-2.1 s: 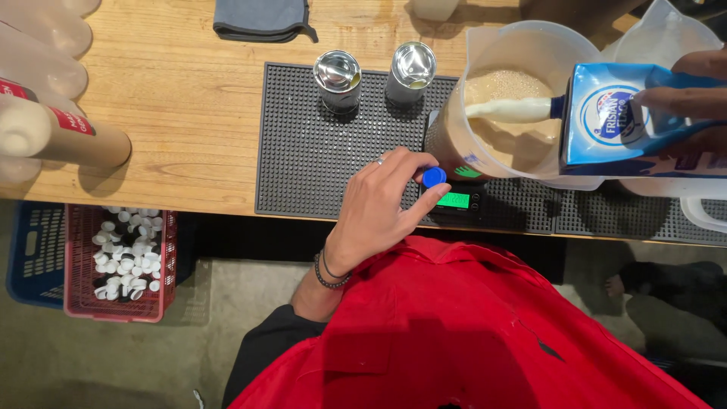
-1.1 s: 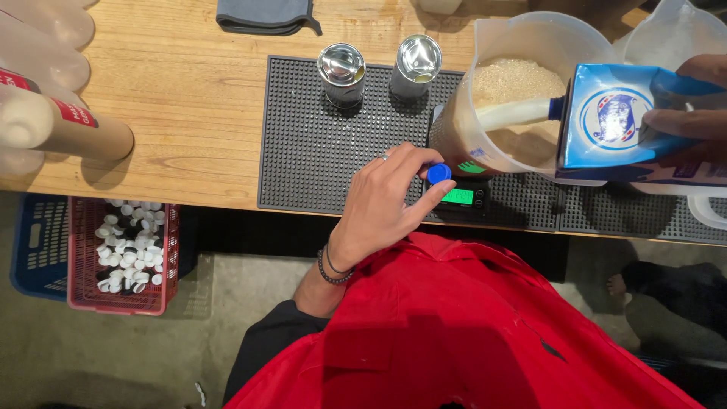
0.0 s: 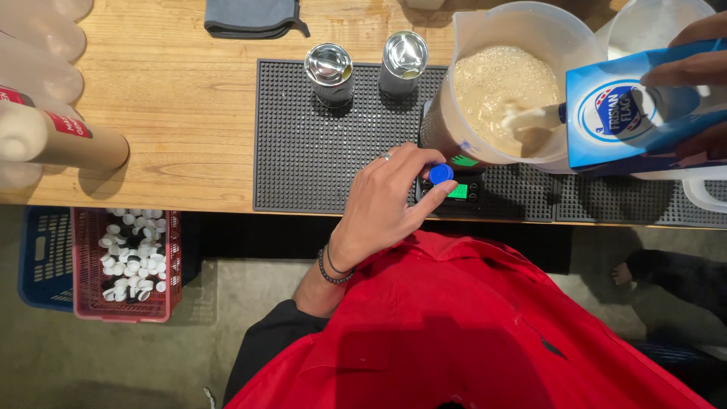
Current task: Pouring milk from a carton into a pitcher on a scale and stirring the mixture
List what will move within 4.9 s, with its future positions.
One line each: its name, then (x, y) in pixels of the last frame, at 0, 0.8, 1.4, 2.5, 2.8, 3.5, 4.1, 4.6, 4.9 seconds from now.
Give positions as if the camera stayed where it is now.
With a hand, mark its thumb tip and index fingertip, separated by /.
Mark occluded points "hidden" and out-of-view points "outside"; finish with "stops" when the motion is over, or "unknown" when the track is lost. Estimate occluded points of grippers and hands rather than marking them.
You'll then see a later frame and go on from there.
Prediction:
blue Frisian Flag milk carton: (642, 108) (630, 100) (627, 110) hidden hidden (576, 217) (526, 275) (471, 304) (498, 330)
blue screw cap: (441, 175) (440, 172) (437, 170) (448, 159) (464, 137) (516, 172) (506, 218) (517, 268) (509, 294)
left hand: (453, 184)/(440, 166) (451, 181)/(439, 164) (449, 179)/(436, 163) (455, 170)/(450, 146) (466, 149)/(469, 126) (508, 182)/(528, 153) (515, 235)/(506, 212) (510, 295)/(533, 294) (516, 286)/(555, 311)
right hand: (684, 134)/(643, 72) (661, 160)/(630, 58) (674, 162)/(615, 56) unknown

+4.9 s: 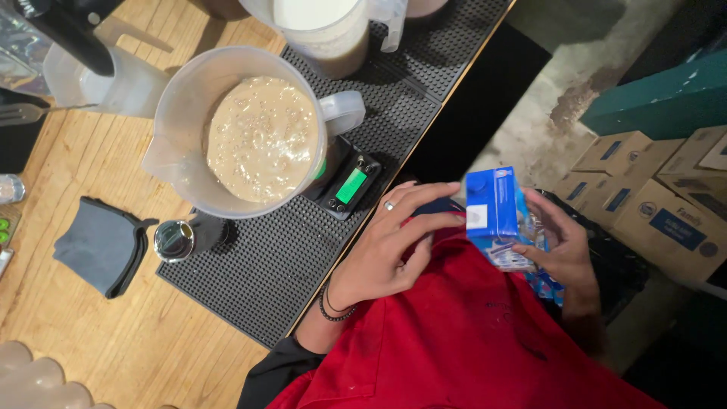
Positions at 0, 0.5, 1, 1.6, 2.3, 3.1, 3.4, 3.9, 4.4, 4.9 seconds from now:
blue Frisian Flag milk carton: (502, 218) (538, 247) hidden hidden hidden hidden hidden hidden hidden hidden
blue Frisian Flag milk carton: hidden hidden outside outside (526, 65) (418, 256) (390, 280) (373, 268) (371, 276) (372, 270)
blue screw cap: hidden hidden hidden outside (480, 82) hidden hidden (340, 259) hidden hidden
left hand: (423, 235)/(462, 224) (491, 217)/(494, 212) (518, 91)/(517, 88) (541, 14)/(531, 15) (500, 90)/(501, 55) (405, 280)/(372, 250) (392, 272)/(353, 251) (360, 274)/(333, 253) (338, 274)/(338, 253) (368, 261)/(333, 251)
right hand: (512, 251)/(529, 194) (535, 224)/(547, 210) outside outside (580, 89)/(504, 37) (463, 229)/(402, 192) (446, 268)/(399, 211) (418, 266)/(389, 208) (423, 270)/(380, 213) (428, 265)/(385, 206)

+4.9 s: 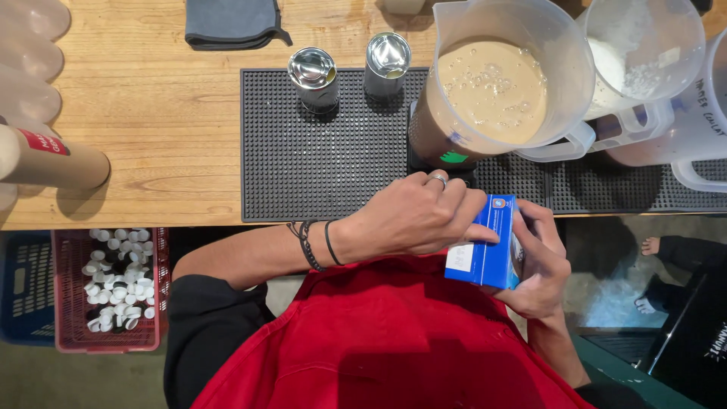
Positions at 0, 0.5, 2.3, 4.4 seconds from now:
blue Frisian Flag milk carton: (485, 243) (495, 240) (637, 137) (631, 112)
left hand: (492, 235)/(460, 203) (480, 220)/(485, 195) (440, 174)/(435, 153) (442, 164)/(440, 141)
right hand: (476, 289)/(522, 218) (483, 287)/(533, 215) (623, 190)/(643, 72) (633, 159)/(590, 71)

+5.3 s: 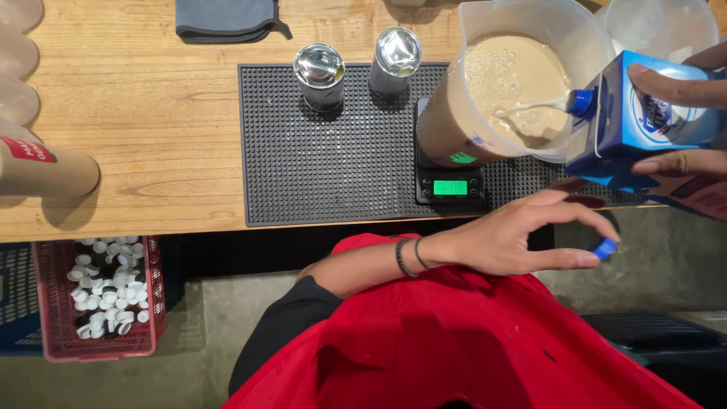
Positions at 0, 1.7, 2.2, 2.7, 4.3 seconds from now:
blue screw cap: (605, 249) (478, 144) (468, 138) (462, 131) (460, 137)
left hand: (586, 263)/(611, 243) (481, 158)/(479, 130) (472, 149)/(469, 125) (467, 144)/(464, 120) (463, 148)/(462, 125)

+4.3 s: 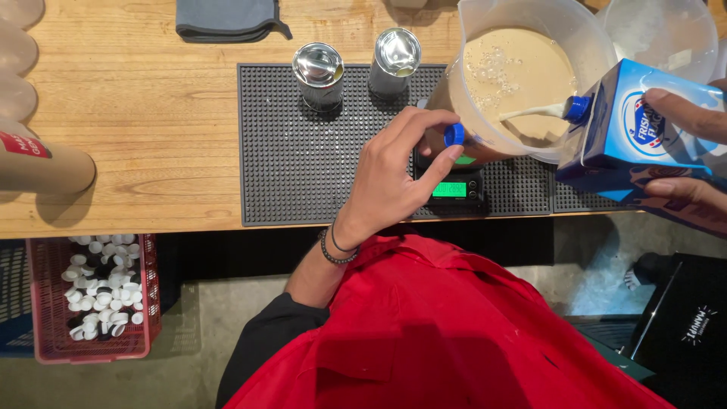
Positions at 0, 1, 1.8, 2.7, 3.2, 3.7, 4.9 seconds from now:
blue Frisian Flag milk carton: hidden (651, 132) (652, 150) (679, 166) (696, 176) (609, 230) outside
blue screw cap: (454, 135) (452, 135) (454, 143) (473, 155) (576, 166) (642, 198) hidden
left hand: (457, 147)/(456, 124) (454, 148)/(453, 123) (458, 156)/(457, 132) (476, 166)/(476, 143) (581, 186)/(574, 150) (654, 212)/(647, 183) (645, 261)/outside

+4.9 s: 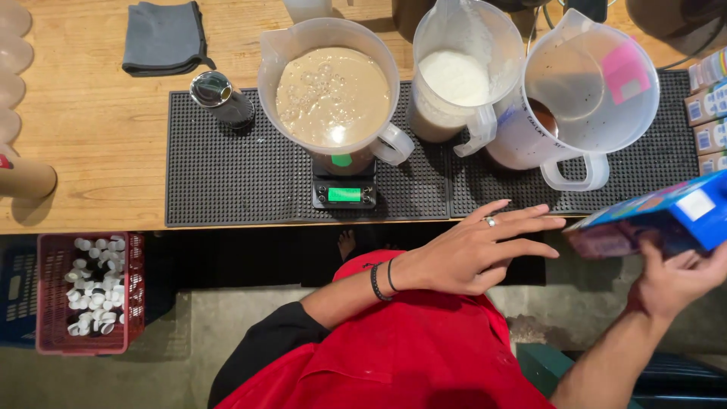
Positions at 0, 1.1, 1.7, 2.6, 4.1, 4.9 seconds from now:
clear plastic pitcher of milky coffee: (331, 91) (331, 91) (353, 93) (283, 102) (48, 115) (69, 126)
left hand: (492, 263)/(553, 256) (284, 194)/(282, 167) (288, 142)/(271, 49) (283, 163)/(267, 89) (58, 183)/(22, 131) (149, 196)/(141, 211)
right hand: (651, 232)/(726, 226) (368, 218)/(393, 176) (432, 138)/(432, 83) (346, 112)/(339, 75) (63, 123)/(79, 99) (170, 175)/(184, 189)

